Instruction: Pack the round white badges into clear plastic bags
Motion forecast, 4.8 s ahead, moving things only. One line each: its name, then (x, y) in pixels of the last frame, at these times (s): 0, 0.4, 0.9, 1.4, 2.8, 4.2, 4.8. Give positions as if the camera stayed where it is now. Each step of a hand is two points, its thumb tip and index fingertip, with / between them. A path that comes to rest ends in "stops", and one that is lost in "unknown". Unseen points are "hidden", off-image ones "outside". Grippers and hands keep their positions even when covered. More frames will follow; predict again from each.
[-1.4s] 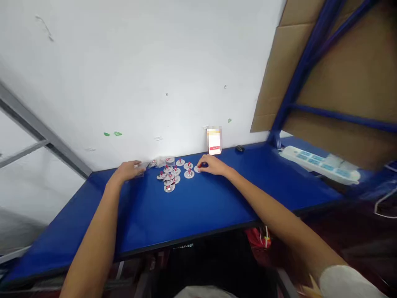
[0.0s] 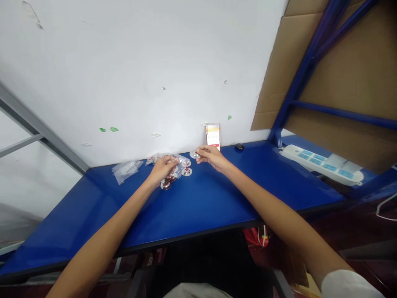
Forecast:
clear plastic bag: (179, 166) (178, 171) (180, 172) (180, 171) (181, 173) (180, 163) (182, 164)
round white badge: (194, 154) (186, 159) (187, 157) (187, 156) (185, 165) (179, 166) (180, 168)
left hand: (181, 160)/(177, 164) (182, 161)/(176, 169) (183, 162)/(185, 165) (183, 160)/(186, 163) (182, 161)/(188, 160) (178, 155)/(185, 150) (181, 158)/(188, 153)
right hand: (195, 150)/(197, 151) (187, 164)/(188, 161) (190, 160)/(189, 157) (191, 159)/(190, 155) (188, 162)/(188, 159) (187, 165)/(184, 153) (186, 170)/(184, 166)

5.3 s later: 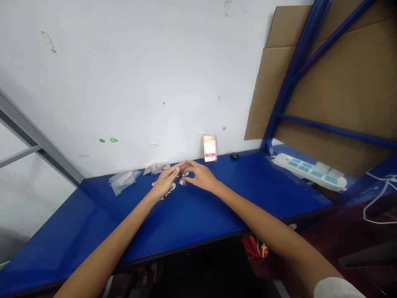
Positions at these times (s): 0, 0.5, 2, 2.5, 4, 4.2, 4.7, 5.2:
clear plastic bag: (182, 174) (193, 165) (188, 172) (188, 174) (186, 178) stops
round white badge: (180, 176) (194, 167) (190, 174) (189, 175) (186, 180) stops
round white badge: (184, 181) (184, 181) (184, 170) (184, 170) (183, 169) (183, 170) (184, 173) (184, 174)
left hand: (181, 167)/(187, 161) (184, 177)/(187, 169) (184, 174)/(189, 166) (183, 171)/(186, 169) (181, 171)/(183, 170) (182, 173)/(185, 172) (177, 169)/(177, 166) (183, 172)/(182, 172)
right hand: (184, 178)/(181, 174) (198, 164)/(197, 166) (192, 177)/(191, 178) (190, 177)/(190, 177) (188, 178)/(184, 178) (188, 177)/(184, 178) (189, 177)/(185, 178) (188, 173)/(186, 161)

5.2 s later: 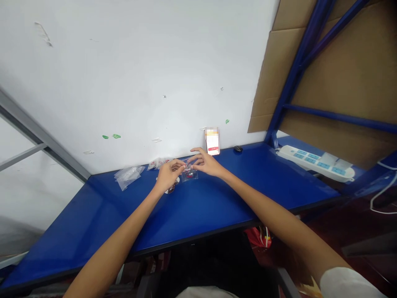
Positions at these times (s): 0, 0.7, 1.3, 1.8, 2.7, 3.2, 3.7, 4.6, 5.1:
right hand: (192, 168)/(189, 155) (194, 159)/(190, 159) (187, 168)/(187, 163) (191, 164)/(189, 164) (193, 166)/(189, 164) (192, 160)/(191, 168) (191, 164)/(190, 167) (191, 167)/(189, 165) (194, 165)/(189, 164)

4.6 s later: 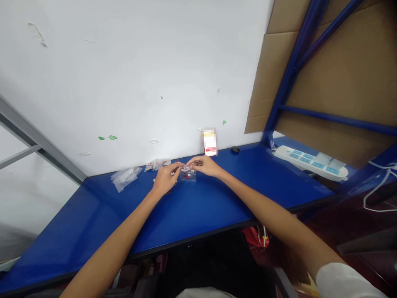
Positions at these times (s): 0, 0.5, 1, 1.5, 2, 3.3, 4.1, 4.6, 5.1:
clear plastic bag: (188, 174) (189, 173) (188, 173) (186, 174) (191, 170) (179, 153) (176, 158) stops
round white badge: (189, 175) (189, 175) (188, 174) (187, 175) (191, 172) (181, 154) (178, 158) stops
round white badge: (187, 171) (188, 170) (187, 170) (185, 171) (190, 170) (178, 154) (176, 158) hidden hidden
left hand: (181, 168)/(185, 165) (182, 169)/(184, 167) (180, 169)/(182, 169) (182, 168)/(184, 168) (187, 170)/(188, 166) (179, 147)/(179, 149) (172, 156)/(173, 155) (174, 160)/(177, 159) (182, 168)/(183, 170)
right hand: (188, 168)/(186, 166) (191, 166)/(186, 165) (192, 168)/(188, 168) (190, 169)/(187, 167) (191, 168)/(187, 169) (196, 165)/(192, 159) (196, 167)/(192, 165) (195, 167)/(191, 166) (191, 174)/(186, 173)

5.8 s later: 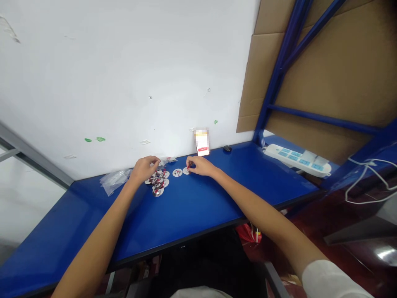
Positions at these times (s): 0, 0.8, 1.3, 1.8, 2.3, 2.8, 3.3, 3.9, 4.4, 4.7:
round white badge: hidden (160, 170) (168, 173) (169, 172) (172, 173) hidden hidden hidden hidden (172, 172)
left hand: (159, 162)/(161, 163) (165, 172)/(165, 172) (168, 172)/(169, 172) (174, 172)/(176, 173) (180, 174)/(180, 174) (179, 174)/(180, 173) (180, 174)/(181, 173) (179, 175)/(181, 175) (178, 173)/(180, 171) (176, 176)/(177, 177)

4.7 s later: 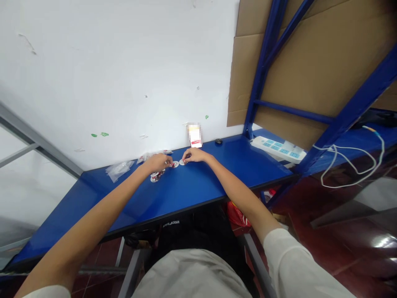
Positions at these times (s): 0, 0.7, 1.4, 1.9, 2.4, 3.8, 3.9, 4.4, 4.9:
left hand: (171, 166)/(172, 166) (171, 163)/(172, 165) (163, 150)/(166, 151) unknown
right hand: (185, 162)/(183, 162) (184, 159)/(182, 160) (148, 164)/(144, 165) (136, 176)/(130, 180) (147, 161)/(144, 164) (192, 154)/(188, 155) stops

